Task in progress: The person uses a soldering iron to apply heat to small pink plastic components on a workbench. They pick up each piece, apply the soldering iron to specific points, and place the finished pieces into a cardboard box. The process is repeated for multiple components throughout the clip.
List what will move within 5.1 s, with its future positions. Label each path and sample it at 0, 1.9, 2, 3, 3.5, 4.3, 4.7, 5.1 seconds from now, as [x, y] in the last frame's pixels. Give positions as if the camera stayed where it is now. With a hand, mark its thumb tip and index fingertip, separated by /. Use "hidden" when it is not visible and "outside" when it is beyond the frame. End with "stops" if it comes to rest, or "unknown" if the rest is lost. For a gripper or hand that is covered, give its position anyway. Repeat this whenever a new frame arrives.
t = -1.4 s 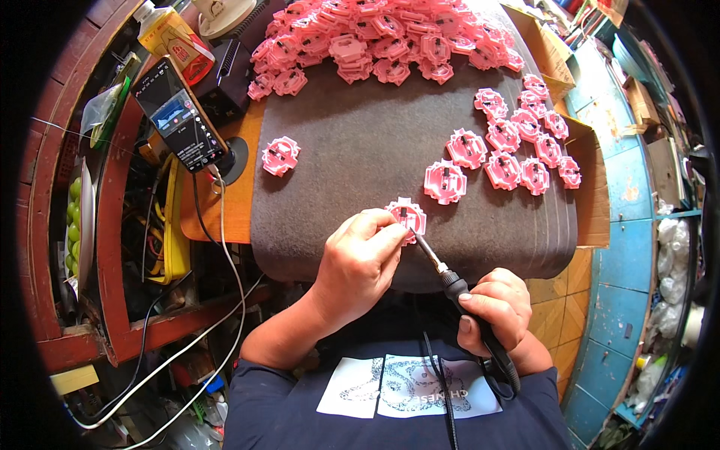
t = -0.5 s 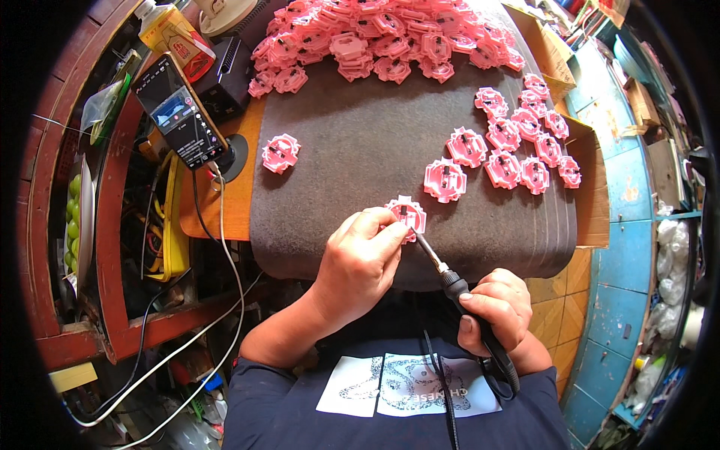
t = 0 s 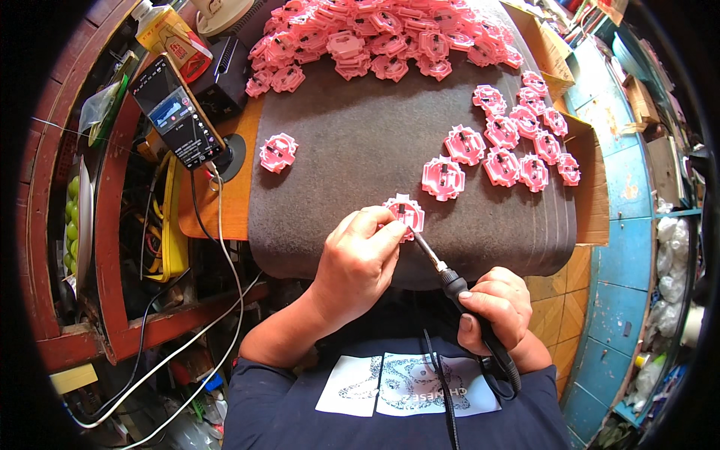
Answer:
black soldering iron: [454, 286] [459, 282] [460, 282] [497, 244] [499, 220] [479, 213] [435, 190] [466, 173]
pink plastic piece: [404, 216] [403, 216] [404, 216] [404, 217] [403, 217] [404, 218] [405, 220] [420, 187]
pink plastic piece: [278, 152] [278, 152] [278, 152] [278, 152] [278, 152] [278, 152] [278, 152] [311, 168]
left hand: [394, 240]/[404, 228] [394, 239]/[403, 227] [393, 239]/[402, 228] [396, 241]/[403, 229] [395, 241]/[403, 229] [395, 240]/[405, 226] [391, 240]/[398, 222] [319, 189]/[308, 158]
right hand: [453, 311]/[463, 296] [458, 307]/[468, 290] [458, 307]/[469, 289] [469, 278]/[479, 266] [451, 254]/[467, 238] [421, 254]/[443, 223] [402, 247]/[400, 206] [425, 217]/[429, 180]

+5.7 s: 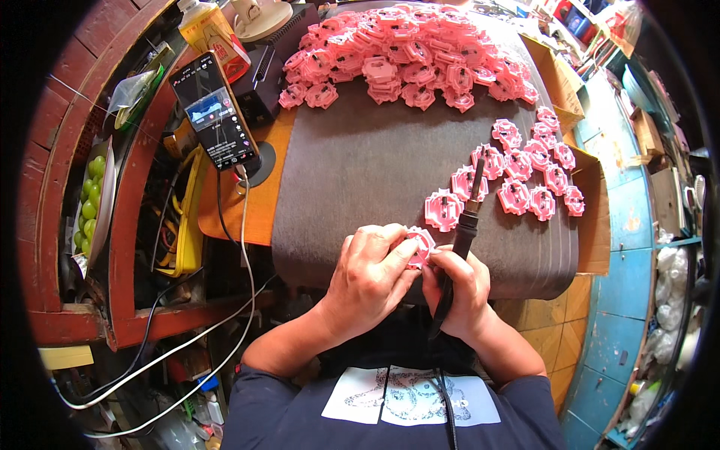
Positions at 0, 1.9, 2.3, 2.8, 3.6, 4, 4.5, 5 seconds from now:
black soldering iron: [465, 234] [467, 274] [456, 299] [453, 301] [451, 302] [470, 293] [478, 278] [472, 272]
left hand: [408, 272]/[416, 241] [403, 256]/[409, 244] [403, 257]/[411, 246] unknown
right hand: [426, 271]/[431, 256] [449, 327]/[472, 282] [450, 327]/[456, 308] [450, 327]/[455, 309] [450, 327]/[453, 310] [462, 325]/[472, 302] [460, 308]/[477, 290] [455, 300]/[471, 282]

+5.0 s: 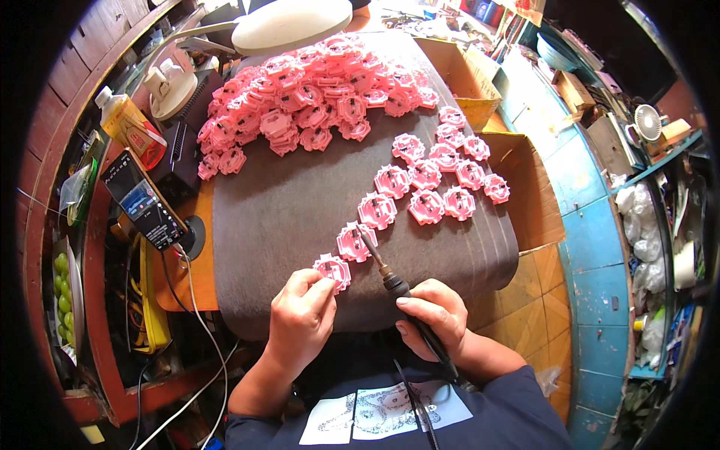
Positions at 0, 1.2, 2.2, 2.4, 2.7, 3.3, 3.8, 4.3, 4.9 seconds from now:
black soldering iron: [398, 290] [405, 289] [255, 267] [259, 264] [257, 262] [261, 269] [267, 267] [334, 221] [289, 241]
pink plastic piece: [458, 202] [458, 202] [494, 204] hidden hidden hidden hidden hidden hidden
left hand: [330, 295]/[333, 280] [332, 286]/[331, 275] [265, 282]/[282, 292] [271, 283]/[284, 288] [270, 279]/[283, 287] [275, 287]/[289, 293] [287, 289]/[298, 292] [340, 245]/[364, 254] [306, 268]/[312, 275]
right hand: [393, 320]/[396, 301] [400, 323]/[405, 304] [419, 242]/[420, 219] [478, 211]/[478, 195] [453, 183]/[461, 149] [467, 182]/[472, 160] [442, 127]/[441, 108] [427, 254]/[423, 226] [392, 93]/[399, 64]

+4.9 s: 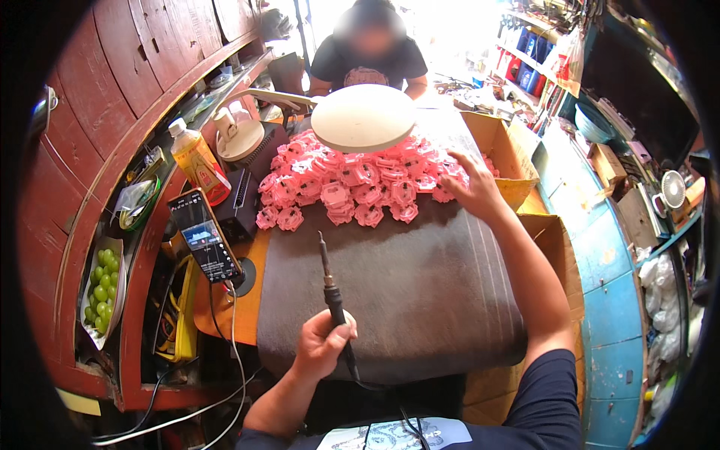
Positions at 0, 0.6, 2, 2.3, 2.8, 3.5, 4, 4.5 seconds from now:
black soldering iron: [334, 301] [340, 304] [345, 303] [345, 301] [339, 303] [336, 303] [396, 310] [471, 284]
left hand: [345, 327]/[348, 334] [352, 330]/[354, 334] [356, 331]/[359, 332] [355, 329]/[360, 331] [352, 331]/[355, 332] [350, 330]/[357, 327] [403, 349]/[416, 342] [354, 337]/[367, 316]
right hand: [440, 180]/[449, 150] [388, 133]/[399, 123] [411, 212]/[420, 178] [386, 213]/[391, 171] [379, 265]/[362, 222] [384, 268]/[371, 232] [392, 370]/[392, 337] [460, 325]/[470, 301]

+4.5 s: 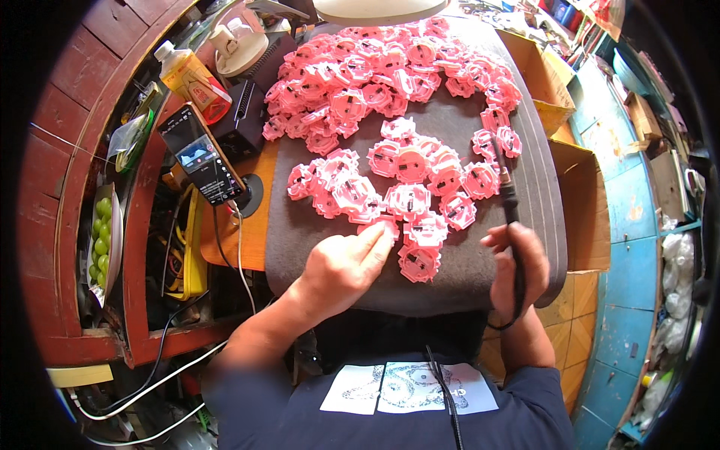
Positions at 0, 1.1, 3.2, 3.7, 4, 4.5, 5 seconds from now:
black soldering iron: [510, 205] [539, 213] [502, 204] stops
pink plastic piece: hidden [494, 242] [513, 233] stops
pink plastic piece: [420, 261] [444, 272] [468, 246] stops
pink plastic piece: hidden hidden [302, 180] [302, 180] [302, 180] [307, 179] [300, 209]
left hand: [372, 258]/[387, 234] [445, 297]/[441, 265] [343, 226]/[348, 212] [302, 266]/[303, 253] [314, 225]/[325, 201] [320, 195]/[318, 156] [317, 225]/[311, 185]
right hand: [493, 252]/[507, 225] [485, 258]/[516, 235] [461, 257]/[478, 232] stops

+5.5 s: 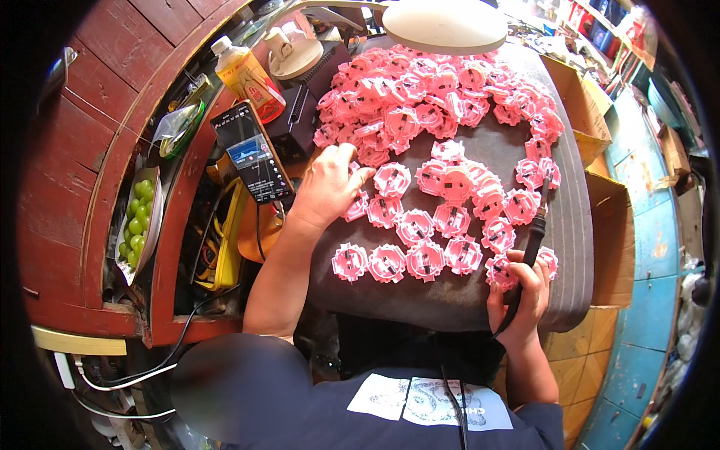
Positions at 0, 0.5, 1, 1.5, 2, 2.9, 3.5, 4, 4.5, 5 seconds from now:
black soldering iron: [536, 236] [533, 237] [532, 238] [532, 237] [592, 256] [565, 200] [575, 205] [581, 210] [581, 213] [584, 217]
left hand: [366, 171]/[353, 157] [355, 164]/[344, 159] [349, 190]/[350, 181] [396, 199]/[394, 166] [529, 255]/[546, 231] [518, 243]/[535, 232] [468, 203]/[477, 188] [484, 197]/[500, 183] [444, 181]/[458, 154] [453, 189]/[463, 166]
right hand: [495, 283]/[511, 264] [496, 284]/[509, 267] [495, 284]/[509, 268] [494, 284]/[508, 266] [546, 288]/[569, 275] [539, 247]/[555, 214] [542, 253]/[561, 227] [546, 252]/[566, 230] stops

